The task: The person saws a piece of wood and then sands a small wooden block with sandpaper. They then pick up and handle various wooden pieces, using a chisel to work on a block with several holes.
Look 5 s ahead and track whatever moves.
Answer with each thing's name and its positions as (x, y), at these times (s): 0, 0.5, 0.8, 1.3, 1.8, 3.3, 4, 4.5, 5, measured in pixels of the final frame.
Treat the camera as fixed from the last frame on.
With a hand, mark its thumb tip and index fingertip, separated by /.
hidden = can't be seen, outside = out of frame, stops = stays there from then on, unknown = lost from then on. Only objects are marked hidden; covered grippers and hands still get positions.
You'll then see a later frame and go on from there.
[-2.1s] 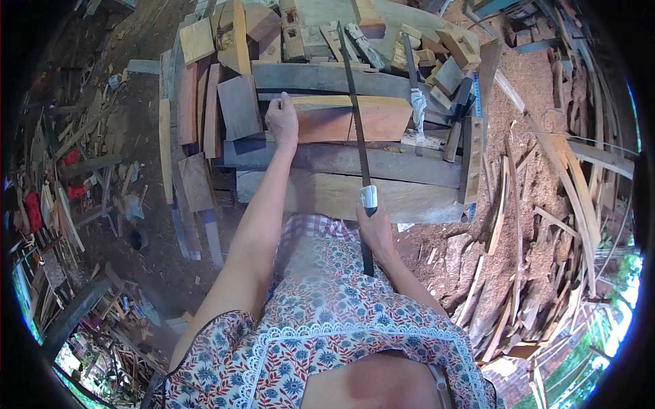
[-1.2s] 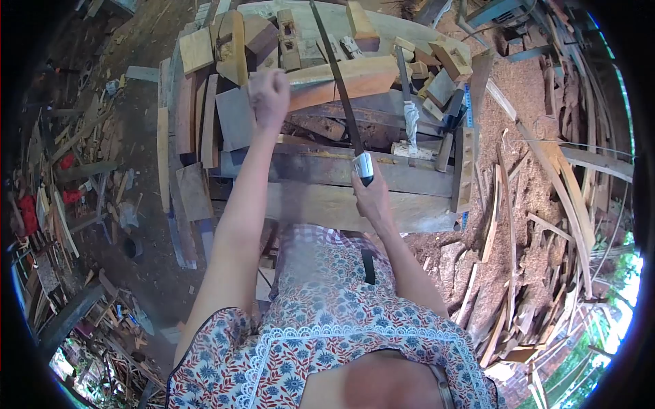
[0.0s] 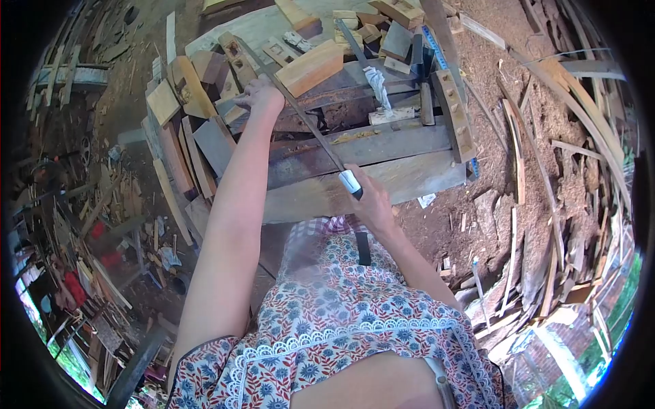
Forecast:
hand saw with black and silver handle: (311, 127) (324, 143) (317, 130) (323, 127) (353, 90) (355, 103) (408, 97) (446, 107) (408, 92)
thick wooden plank with saw cut: (289, 82) (289, 81) (286, 79) (286, 77) (276, 74) (298, 108) (308, 86) (363, 104) (346, 103)
left hand: (275, 88)/(261, 80) (272, 91)/(260, 81) (271, 89)/(262, 81) (265, 86)/(257, 78) (271, 80)/(256, 65) (307, 116)/(279, 98) (327, 97)/(290, 80) (391, 116)/(350, 98) (360, 114)/(326, 88)
right hand: (349, 190)/(350, 166) (357, 207)/(360, 180) (347, 186)/(349, 163) (363, 189)/(365, 166) (368, 158)/(378, 131) (405, 174)/(406, 150) (455, 173)/(459, 154) (460, 171)/(468, 151) (434, 149)/(438, 128)

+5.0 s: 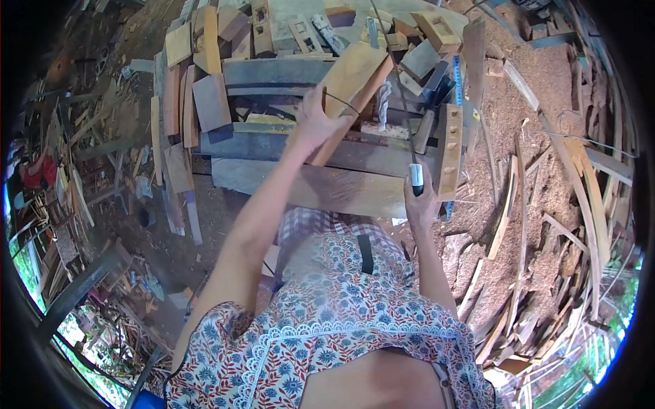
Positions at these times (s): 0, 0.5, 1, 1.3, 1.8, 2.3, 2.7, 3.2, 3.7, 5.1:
hand saw with black and silver handle: (406, 115) (410, 100) (414, 90) (414, 90) (402, 92) (392, 84) stops
thick wooden plank with saw cut: (343, 102) (349, 77) (370, 103) stops
dark folded sandpaper: (435, 79) (435, 79) (435, 79) (435, 79) (435, 79) (452, 46) (263, 107) (211, 136) (209, 160) (195, 141)
small gray-faced wooden block: (212, 102) (212, 102) (212, 102) (212, 102) (212, 102) (212, 102) (208, 102) (216, 110) (236, 135) (239, 155)
left hand: (349, 119)/(324, 83) (368, 95)/(329, 68) (331, 131)/(311, 107) (210, 127)/(207, 125) (283, 140)/(281, 137) (170, 133)/(171, 137) (214, 105)/(207, 114) (211, 113)/(227, 117) (228, 148)/(248, 155) (237, 153)/(251, 153)
right hand: (408, 179)/(421, 161) (411, 170)/(424, 153) (403, 169)/(410, 146) (403, 175)/(424, 154) (391, 136)/(410, 120) (446, 56)/(443, 52) (263, 121)/(271, 111) (211, 160)/(207, 143) (223, 190)/(205, 178) (210, 158)/(201, 150)

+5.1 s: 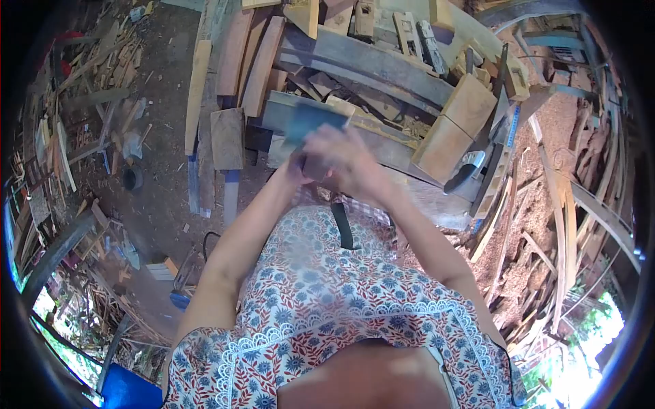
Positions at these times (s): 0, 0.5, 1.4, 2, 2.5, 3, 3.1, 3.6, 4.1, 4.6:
dark folded sandpaper: (314, 125) (341, 87) (324, 113) (338, 114) (329, 105) (315, 148) (313, 115) (301, 105) (280, 148) (275, 89)
small gray-faced wooden block: (325, 143) (324, 143) (308, 144) (310, 140) (303, 140) (308, 132) (306, 149) (304, 149) (303, 126) (285, 148)
left hand: (314, 137)/(330, 142) (315, 109)/(330, 119) (287, 128)/(309, 121) (284, 133)/(311, 128) (280, 131)/(296, 129) (291, 130)/(314, 131) (288, 133)/(312, 130) (287, 134)/(309, 135) (285, 150)/(303, 146) (267, 120)/(291, 116)
right hand: (331, 152)/(316, 136) (331, 106)/(329, 91) (312, 124)/(311, 114) (327, 119)/(325, 111) (316, 117)/(318, 107) (317, 179)/(309, 155) (309, 146)/(301, 125) (301, 136)/(292, 117) (296, 186)/(280, 164) (271, 110)/(267, 93)

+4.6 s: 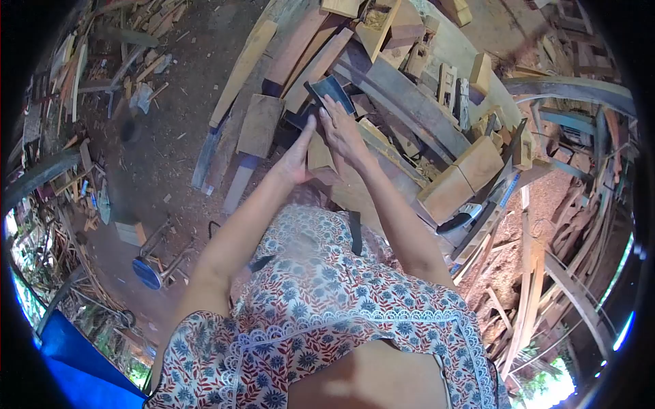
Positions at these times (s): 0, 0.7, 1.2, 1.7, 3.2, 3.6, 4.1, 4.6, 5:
dark folded sandpaper: (332, 96) (362, 134) (406, 137) (415, 139) (482, 126) (455, 117) (432, 94) (433, 142) (432, 150)
small gray-faced wooden block: (321, 153) (344, 135) (389, 122) (403, 118) (447, 137) (443, 119) (420, 108) (439, 104) (443, 123)
left hand: (316, 122)/(337, 126) (334, 117)/(357, 133) (374, 97)/(397, 113) (386, 97)/(403, 111) (425, 134)/(420, 109) (414, 124)/(421, 104) (404, 119)/(404, 96) (415, 101)/(397, 87) (418, 115)/(412, 106)
right hand: (322, 114)/(321, 97) (352, 164)/(353, 141) (399, 155)/(402, 138) (406, 154)/(410, 137) (476, 133)/(475, 127) (444, 120)/(445, 110) (416, 117)/(417, 97) (435, 150)/(418, 145) (427, 150)/(430, 140)

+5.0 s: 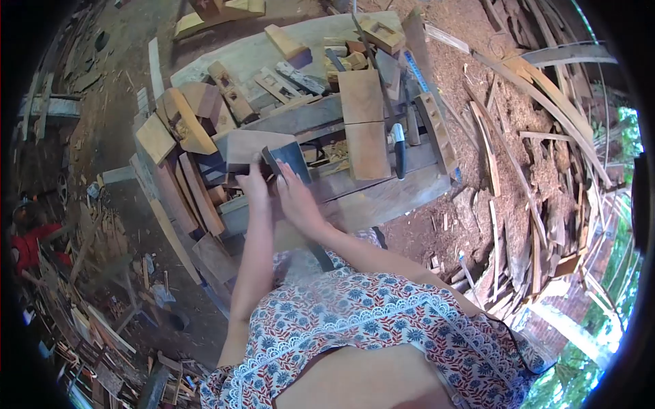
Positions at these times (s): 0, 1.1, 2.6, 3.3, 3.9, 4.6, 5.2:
dark folded sandpaper: (288, 164) (406, 158) (235, 207) (271, 208) (265, 193) (270, 192) (255, 170)
small gray-faced wooden block: (258, 150) (335, 115) (308, 134) stops
long narrow wooden board: (202, 194) (202, 194) (222, 179) (244, 169) (260, 161) (265, 169) (258, 185)
left hand: (258, 154)/(252, 152) (318, 123)/(308, 114) (206, 184)/(218, 176) (228, 179)/(238, 170) (242, 173)/(250, 158) (245, 173)/(258, 162) (233, 185)/(254, 176)
right hand: (280, 172)/(280, 158) (407, 193)/(401, 173) (247, 226)/(238, 205) (261, 220)/(266, 188) (254, 199)/(257, 174) (250, 198)/(262, 167) (243, 185)/(245, 151)

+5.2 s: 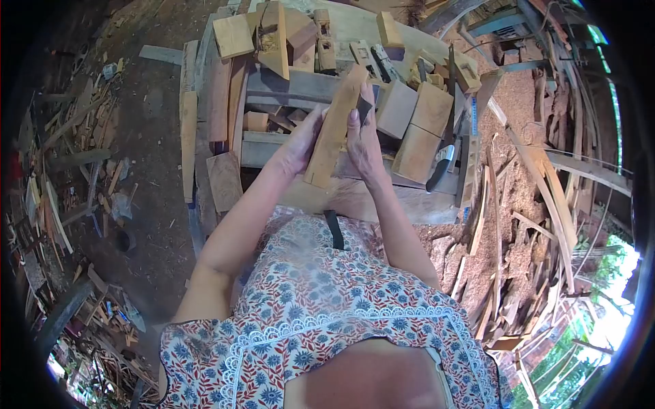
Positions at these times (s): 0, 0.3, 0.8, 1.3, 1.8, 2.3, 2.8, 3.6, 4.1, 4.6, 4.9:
dark folded sandpaper: (365, 107) (323, 153) (366, 93) (413, 81) (314, 164) (320, 175) (333, 143) (331, 163) (355, 108) (407, 84) (353, 112)
long narrow wooden board: (336, 126) (323, 129) (335, 138) (349, 148) (335, 132) (321, 120) (331, 125) (333, 136) (333, 152) (338, 150) (333, 136)
left hand: (329, 108)/(345, 115) (319, 113)/(335, 119) (335, 112)/(351, 119) (349, 125)/(360, 140) (333, 112)/(340, 110) (309, 106)/(323, 108) (326, 105)/(343, 114) (329, 119)/(350, 128) (331, 123)/(345, 128) (339, 120)/(350, 132) (316, 110)/(337, 115)
right hand: (349, 112)/(364, 88) (301, 195)/(293, 157) (338, 124)/(340, 95) (406, 83)/(410, 68) (311, 218)/(289, 181) (335, 188)/(313, 174) (343, 167)/(343, 134) (347, 194)/(319, 180) (355, 149)/(336, 131) (404, 96)/(398, 82) (353, 154)/(335, 124)

